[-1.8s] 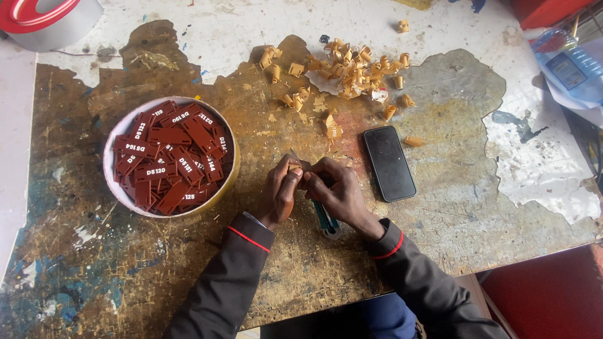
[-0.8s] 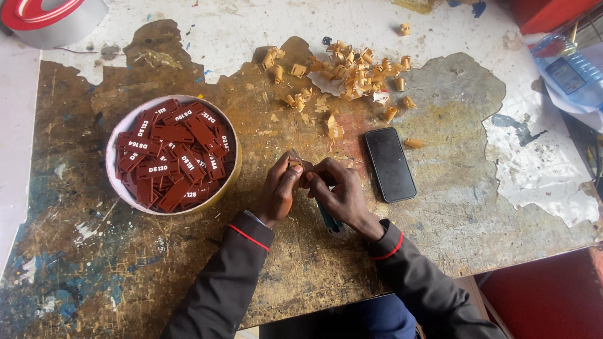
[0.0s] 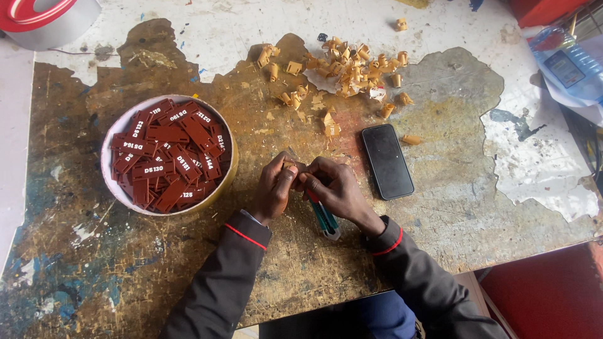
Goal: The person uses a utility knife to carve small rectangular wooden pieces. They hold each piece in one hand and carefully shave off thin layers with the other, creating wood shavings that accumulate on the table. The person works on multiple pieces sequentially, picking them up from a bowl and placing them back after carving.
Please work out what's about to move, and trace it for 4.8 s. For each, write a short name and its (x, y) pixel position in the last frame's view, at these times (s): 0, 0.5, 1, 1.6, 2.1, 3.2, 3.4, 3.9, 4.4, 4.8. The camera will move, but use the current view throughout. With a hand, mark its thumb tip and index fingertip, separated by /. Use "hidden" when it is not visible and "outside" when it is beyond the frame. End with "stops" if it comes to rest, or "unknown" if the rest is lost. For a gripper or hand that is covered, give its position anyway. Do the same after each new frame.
teal utility knife: (318, 205) (317, 204) (319, 204) (320, 204) (319, 204) (329, 198) (332, 200) hidden hidden hidden
left hand: (294, 166)/(298, 176) (294, 166)/(298, 176) (292, 166)/(297, 175) (293, 166)/(298, 175) (292, 166)/(297, 174) (297, 165)/(302, 169) (295, 165)/(301, 167) (293, 165)/(309, 158) (298, 164)/(317, 157) (296, 162)/(315, 156)
right hand: (301, 176)/(301, 182) (301, 176)/(303, 182) (304, 175)/(306, 181) (301, 176)/(305, 181) (300, 179)/(301, 185) (307, 172)/(307, 176) (307, 173)/(305, 176) (313, 170)/(310, 169) (308, 172)/(316, 172) (305, 174)/(318, 182)

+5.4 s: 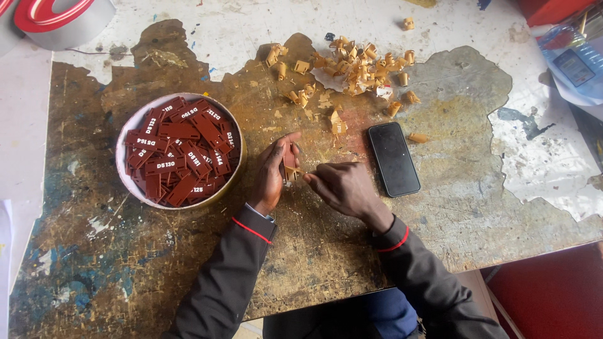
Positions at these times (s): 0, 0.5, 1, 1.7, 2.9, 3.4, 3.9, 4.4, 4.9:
small red-brown rectangular tag marked DS 106: (289, 160) (280, 162) (280, 156) (299, 168) (302, 170) (302, 171) (303, 171) (295, 167) (297, 168)
teal utility knife: hidden (359, 177) (353, 174) (329, 182) (330, 188) stops
curled tan peeling: (293, 172) (345, 127) (337, 138) stops
left hand: (284, 142)/(298, 134) (283, 138)/(283, 123) (292, 144)/(284, 125) (303, 157)/(311, 154) (310, 159)/(316, 160) (307, 159)/(312, 166) (304, 158)/(314, 153) (300, 156)/(309, 153) (301, 158)/(310, 158)
right hand: (308, 175)/(321, 187) (346, 138)/(344, 152) (350, 140)/(347, 134) (319, 159)/(319, 174) (316, 161)/(317, 174) (316, 163)/(320, 175) stops

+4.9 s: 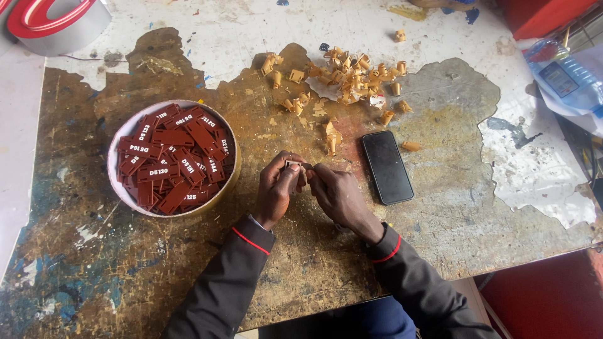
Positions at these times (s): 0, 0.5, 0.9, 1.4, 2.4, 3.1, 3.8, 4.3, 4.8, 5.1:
left hand: (296, 166)/(305, 166) (299, 166)/(306, 169) (299, 164)/(304, 165) (299, 164)/(305, 166) (304, 162)/(306, 167) (298, 158)/(309, 163) (299, 161)/(311, 159) (300, 160)/(309, 167) (305, 164)/(312, 173) (305, 165)/(313, 175)
right hand: (310, 175)/(315, 185) (307, 178)/(315, 189) (311, 176)/(317, 187) (310, 177)/(318, 188) (312, 176)/(321, 186) (318, 167)/(324, 178) stops

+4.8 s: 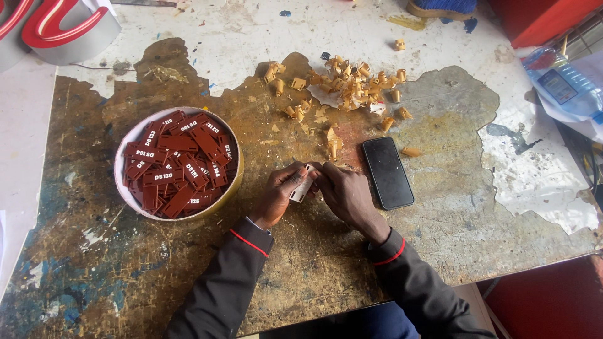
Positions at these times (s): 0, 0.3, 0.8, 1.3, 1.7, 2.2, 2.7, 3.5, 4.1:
small red-brown rectangular tag marked DS 106: (303, 184) (304, 183) (303, 184) (303, 184) (302, 184) (303, 184) (302, 183) (302, 181) (292, 175)
curled tan peeling: hidden hidden hidden hidden hidden hidden hidden (304, 180) (290, 191)
left hand: (306, 169)/(313, 178) (307, 169)/(314, 180) (308, 169)/(316, 179) (310, 167)/(319, 176) (308, 166)/(319, 170) (306, 166)/(315, 175) (305, 167)/(316, 170) (302, 163)/(317, 169) (287, 153)/(307, 161)
right hand: (315, 174)/(326, 182) (313, 173)/(324, 182) (314, 175)/(318, 178) (313, 176)/(321, 181) (311, 175)/(320, 182) (313, 177)/(321, 183) (313, 180)/(316, 183) (306, 190)/(320, 198) (297, 207)/(311, 212)

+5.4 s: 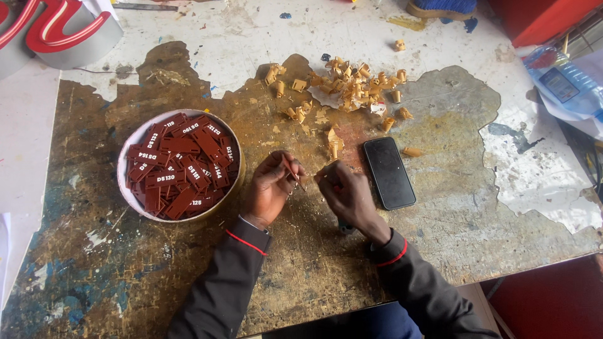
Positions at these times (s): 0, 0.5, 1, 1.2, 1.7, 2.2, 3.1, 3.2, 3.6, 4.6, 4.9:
small red-brown rectangular tag marked DS 106: (293, 172) (282, 168) (280, 161) (280, 159) (286, 156) (290, 159) (294, 160) (295, 161) (292, 175) (306, 179) (314, 169)
teal utility knife: (341, 202) (354, 187) (346, 173) (337, 176) (327, 179) (322, 185) (325, 183) (326, 185) (330, 193) (341, 189) (349, 180)
curled tan peeling: (325, 170) (337, 154) (350, 137) stops
left hand: (286, 162)/(291, 156) (262, 149)/(295, 144) (263, 149)/(286, 136) (266, 150)/(286, 136) (284, 162)/(294, 141) (288, 167)/(296, 143) (298, 168)/(303, 143) (298, 169)/(303, 142) (300, 171)/(296, 136) (311, 190)/(303, 144) (299, 178)/(299, 150)
right hand: (320, 181)/(320, 179) (348, 147)/(355, 130) (323, 166)/(334, 147) (315, 173)/(320, 158) (312, 178)/(308, 157) (305, 186)/(303, 170) (308, 186)/(304, 176) (311, 186)/(307, 180) (319, 178)/(313, 172) (308, 176)/(311, 170) (329, 167)/(333, 165)

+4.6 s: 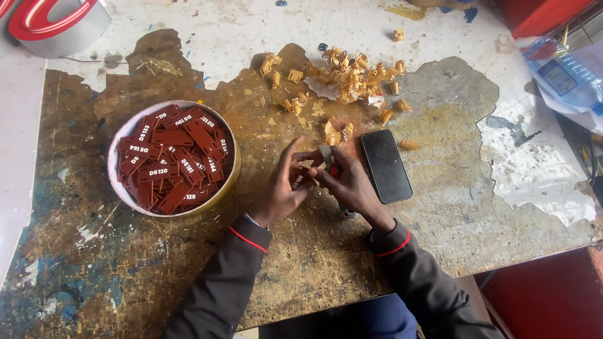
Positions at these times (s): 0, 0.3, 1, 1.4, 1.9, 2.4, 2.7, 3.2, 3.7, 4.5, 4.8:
small red-brown rectangular tag marked DS 106: (301, 173) (310, 162) (307, 159) (302, 156) (293, 153) (292, 153) (292, 152) (294, 152) (293, 152) (295, 160) (297, 159)
teal utility knife: (337, 183) (345, 174) (339, 175) (333, 177) (333, 185) (327, 173) (317, 178) stops
left hand: (307, 184)/(298, 137) (294, 172)/(295, 143) (307, 171)/(307, 154) (301, 165)/(297, 142) (288, 159)/(288, 144) (281, 157)/(289, 145) (283, 158)/(286, 145) (289, 160)/(287, 149) (288, 160)/(284, 149) (288, 163)/(288, 155) (290, 164)/(289, 155)
right hand: (304, 170)/(307, 164) (325, 160)/(329, 159) (325, 157)/(329, 155) (319, 157)/(319, 156) (320, 157)/(312, 160) (308, 170)/(308, 172) (307, 178)/(306, 179) stops

